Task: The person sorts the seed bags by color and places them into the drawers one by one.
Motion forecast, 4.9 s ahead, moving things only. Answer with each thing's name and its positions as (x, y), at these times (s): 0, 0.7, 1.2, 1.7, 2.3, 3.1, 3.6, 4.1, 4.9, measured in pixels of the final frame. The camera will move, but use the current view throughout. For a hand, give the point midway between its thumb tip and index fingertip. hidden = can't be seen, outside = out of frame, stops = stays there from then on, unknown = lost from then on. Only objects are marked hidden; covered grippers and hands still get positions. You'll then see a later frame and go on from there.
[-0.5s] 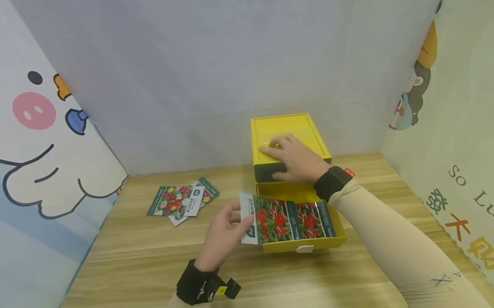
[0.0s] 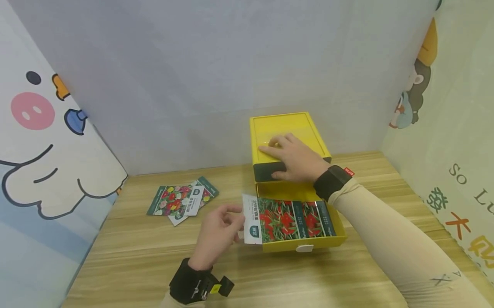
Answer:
red flower seed packet: (273, 221) (285, 218) (295, 218) (297, 220) (294, 213) stops
yellow drawer with white handle: (301, 226) (301, 226) (301, 226) (301, 226) (301, 226) (301, 226) (300, 218) (297, 211) (295, 200)
left hand: (241, 210) (252, 211) (260, 212) (266, 216) (294, 250) (300, 242) (298, 233) (295, 223) (292, 207)

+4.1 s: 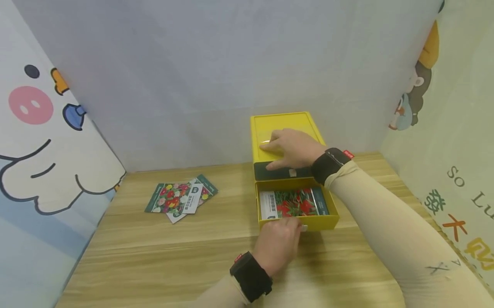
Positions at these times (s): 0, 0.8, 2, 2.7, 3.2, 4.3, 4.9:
yellow drawer with white handle: (296, 210) (294, 199) (289, 187) (289, 186) (284, 186) stops
left hand: (294, 223) (291, 207) (283, 186) (284, 185) (279, 191) (284, 203) (285, 204)

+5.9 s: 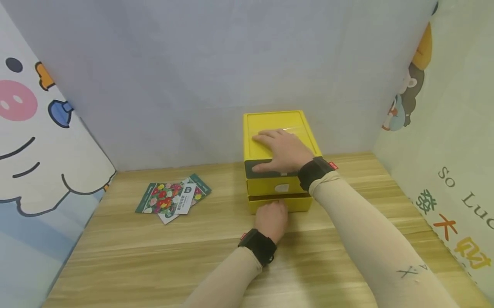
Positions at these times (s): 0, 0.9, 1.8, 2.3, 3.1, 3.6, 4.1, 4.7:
yellow drawer with white handle: (281, 204) (281, 208) (283, 213) (284, 219) (287, 224) stops
left hand: (277, 207) (280, 216) (281, 228) (283, 238) (288, 248) (287, 253) (259, 221) (196, 205)

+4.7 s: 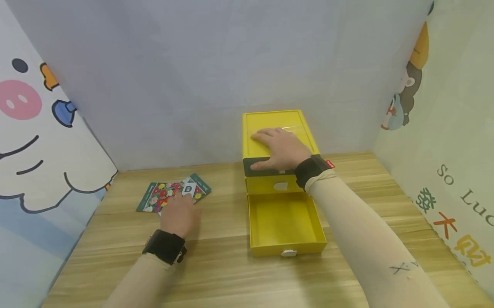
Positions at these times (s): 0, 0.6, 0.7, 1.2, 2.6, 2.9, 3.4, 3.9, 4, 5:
multicolored flower seed packet: (165, 196) (165, 195) (166, 195) (167, 195) (157, 183) (164, 181) (193, 190) (208, 215) (211, 222) (232, 226)
left hand: (195, 203) (187, 200) (187, 202) (184, 207) (152, 189) (151, 186) (175, 194) (192, 209) (197, 209) (219, 206)

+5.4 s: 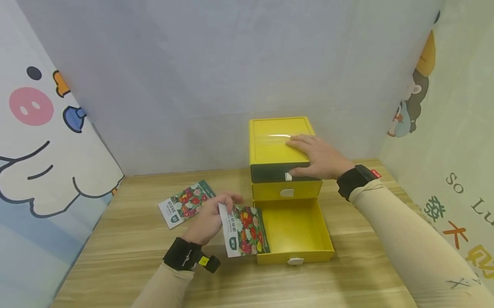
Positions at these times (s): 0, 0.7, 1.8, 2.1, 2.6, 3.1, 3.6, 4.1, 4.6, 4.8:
multicolored flower seed packet: (244, 230) (253, 230) (274, 232) (277, 232) (282, 232) (286, 234) (291, 236) stops
left hand: (229, 208) (230, 203) (246, 216) (250, 216) (254, 216) (257, 220) (259, 224) (229, 210) (174, 206) (176, 210)

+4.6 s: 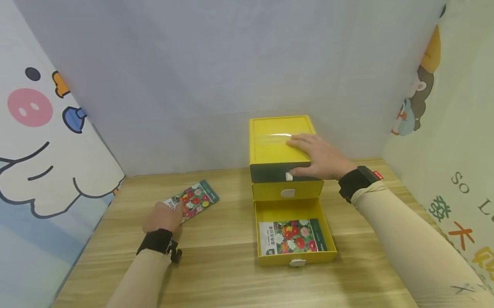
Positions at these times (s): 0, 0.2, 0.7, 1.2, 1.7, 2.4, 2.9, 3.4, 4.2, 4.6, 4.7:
multicolored flower seed packet: (189, 202) (189, 202) (188, 204) (187, 205) (185, 207) (186, 219) (194, 218) (207, 221) (235, 232) stops
left hand: (175, 207) (176, 211) (176, 214) (175, 215) (171, 215) (163, 218) (165, 213) (178, 212) (207, 219) (209, 216) (210, 215)

